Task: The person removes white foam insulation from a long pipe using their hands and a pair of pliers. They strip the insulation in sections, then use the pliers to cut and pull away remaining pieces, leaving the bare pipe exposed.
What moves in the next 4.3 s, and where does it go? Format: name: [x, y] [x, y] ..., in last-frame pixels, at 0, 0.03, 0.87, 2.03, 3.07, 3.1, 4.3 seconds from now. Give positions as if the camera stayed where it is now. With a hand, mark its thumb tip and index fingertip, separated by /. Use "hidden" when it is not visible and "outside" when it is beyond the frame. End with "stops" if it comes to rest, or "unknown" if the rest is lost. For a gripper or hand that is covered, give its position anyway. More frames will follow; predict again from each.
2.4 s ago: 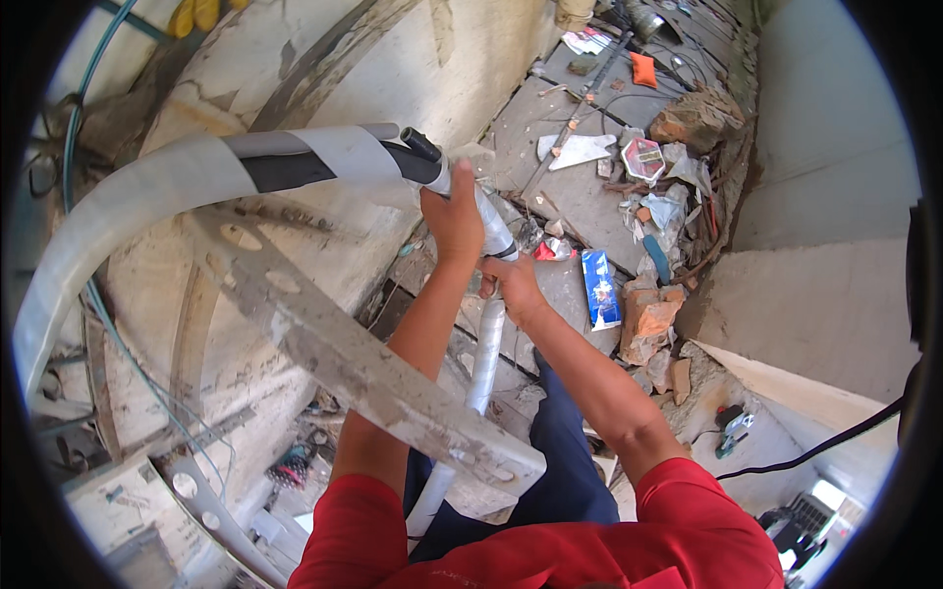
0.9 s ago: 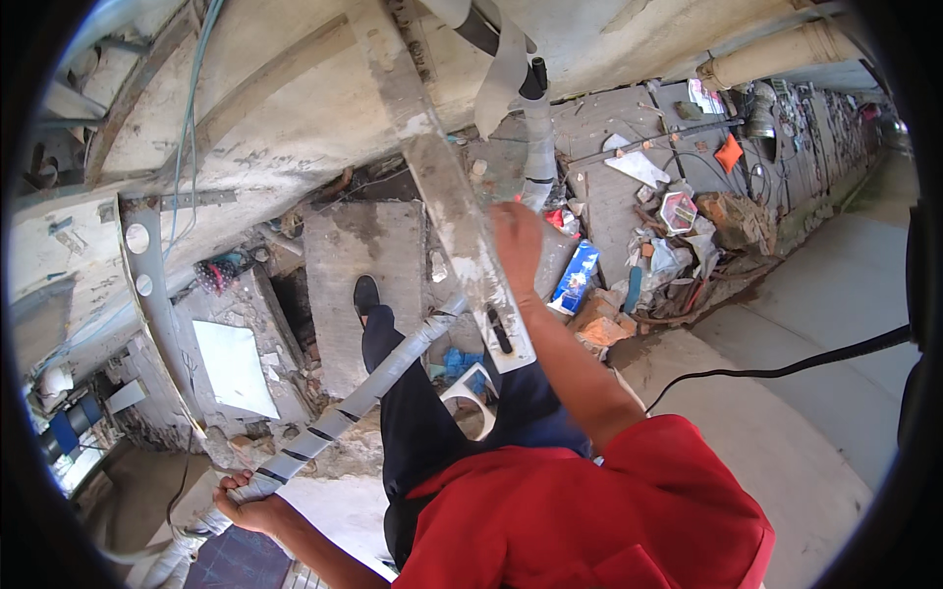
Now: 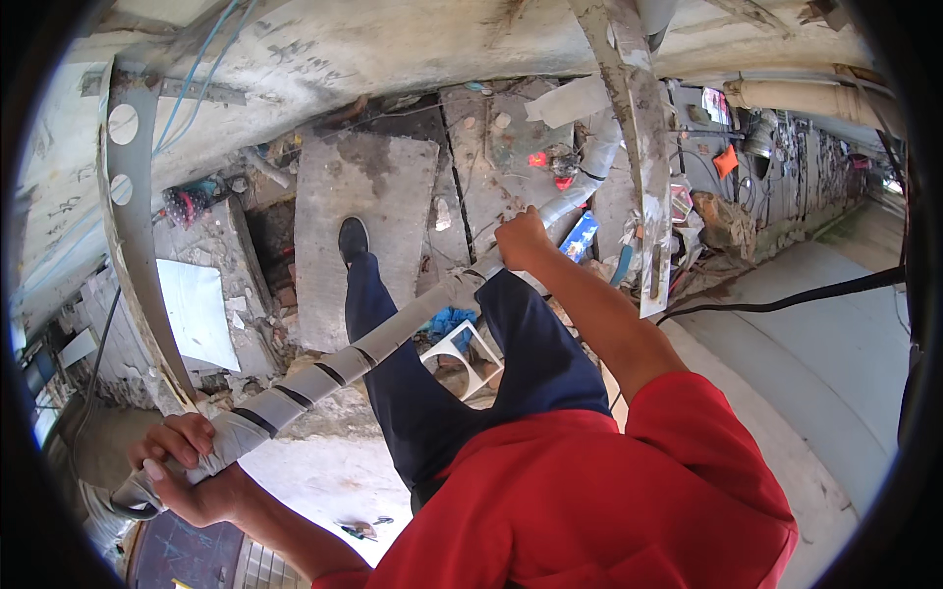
long pipe bundle wrapped in white insulation: [312, 383] [314, 381] [253, 303] [233, 280] [155, 285] [156, 285] [236, 185]
left hand: [151, 468]/[158, 457] [152, 462]/[159, 450] [52, 293]/[66, 296] [152, 144]/[155, 150] [144, 130]/[120, 116] [141, 128]/[118, 112] [245, 127]/[243, 138]
right hand: [512, 255]/[513, 248] [512, 256]/[514, 249] [465, 238]/[461, 222] unknown

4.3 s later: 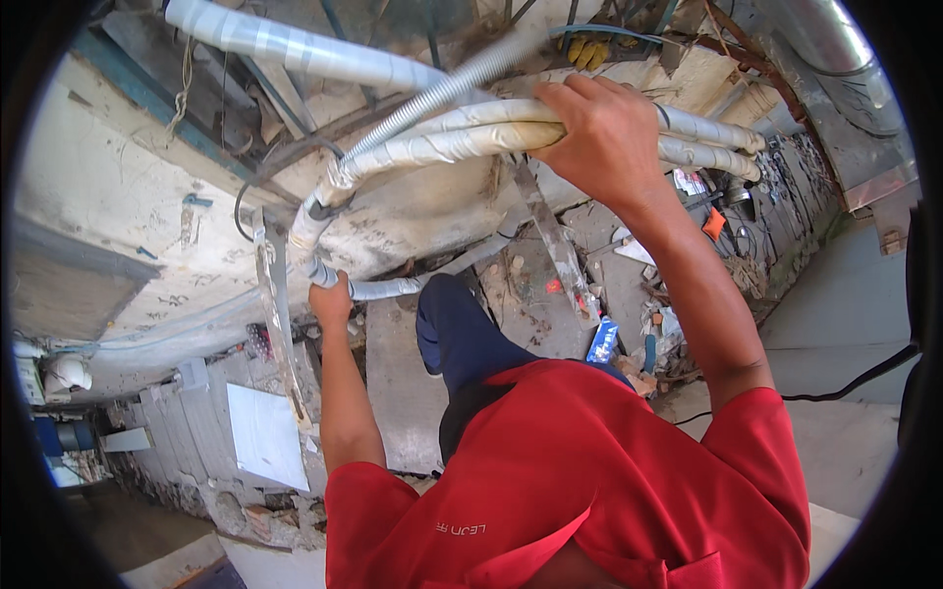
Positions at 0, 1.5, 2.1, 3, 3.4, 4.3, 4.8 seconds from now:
long pipe bundle wrapped in white insulation: [358, 290] [328, 238] [346, 228] [350, 236] [363, 262] [372, 322] [360, 327]
left hand: [340, 273]/[337, 281] [407, 49]/[447, 53] [458, 33]/[487, 47] [531, 42]/[564, 54] [314, 225]/[272, 213] [318, 241]/[302, 238] [315, 265]/[299, 259]
right hand: [542, 134]/[546, 96] [636, 126]/[645, 111] [594, 152]/[600, 144] [589, 135]/[596, 131] [600, 113]/[608, 103] [571, 59]/[590, 14] [527, 173]/[549, 134]

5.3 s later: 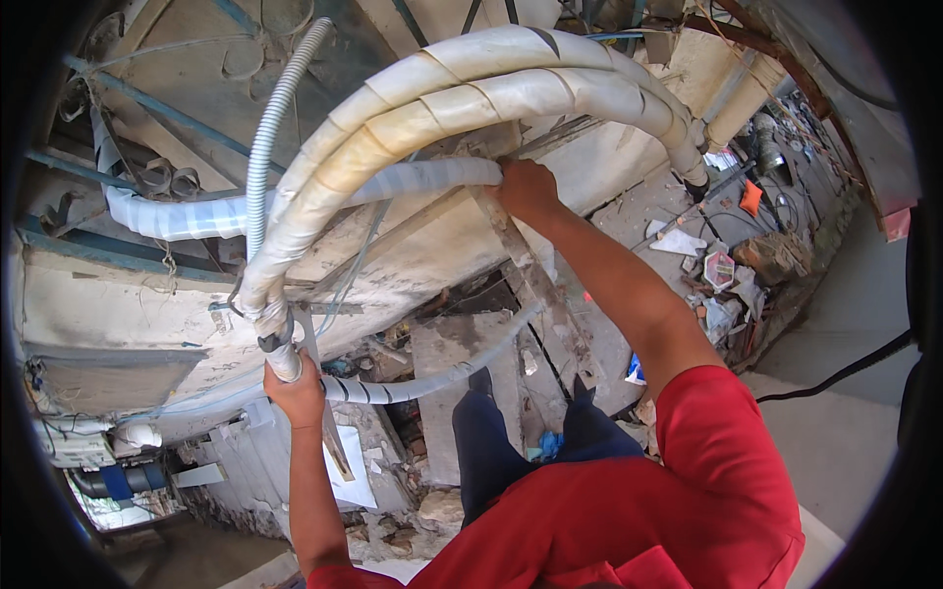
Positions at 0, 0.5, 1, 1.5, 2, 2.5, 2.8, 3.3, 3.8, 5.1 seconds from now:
long pipe bundle wrapped in white insulation: [354, 390] [295, 368] [292, 352] [305, 393] [296, 402] [298, 400] [303, 406] [304, 407] [304, 407] [277, 404]
left hand: [304, 350]/[295, 348] [267, 334]/[258, 328] [267, 304]/[258, 297] [294, 326]/[277, 318] [298, 342]/[281, 321] [298, 354]/[288, 324] [303, 368]/[295, 334] [297, 406]/[291, 382] [212, 276]/[246, 274] [276, 320]/[256, 244]
right hand: [486, 189]/[501, 171] [527, 174]/[545, 162] [506, 204]/[538, 187] [382, 296]/[400, 271] [346, 339]/[362, 333] [359, 410]/[376, 400] [401, 444]/[414, 435] [486, 468]/[497, 465] [553, 514]/[554, 517] [269, 227]/[255, 235]

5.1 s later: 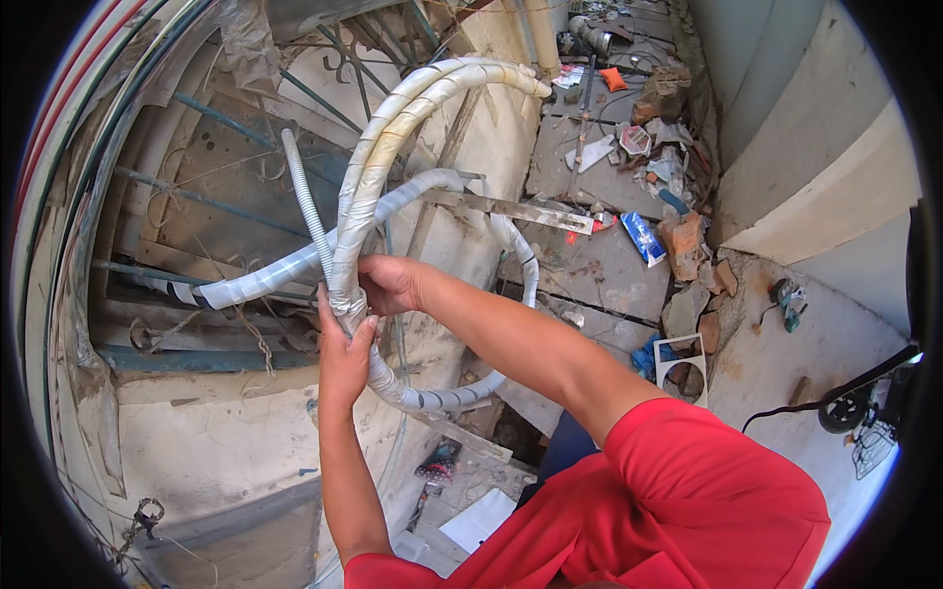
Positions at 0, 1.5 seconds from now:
long pipe bundle wrapped in white insulation: [405, 398] [381, 393]
left hand: [369, 316]/[328, 279] [352, 326]/[337, 316]
right hand: [331, 268]/[322, 284] [554, 312]/[554, 326]

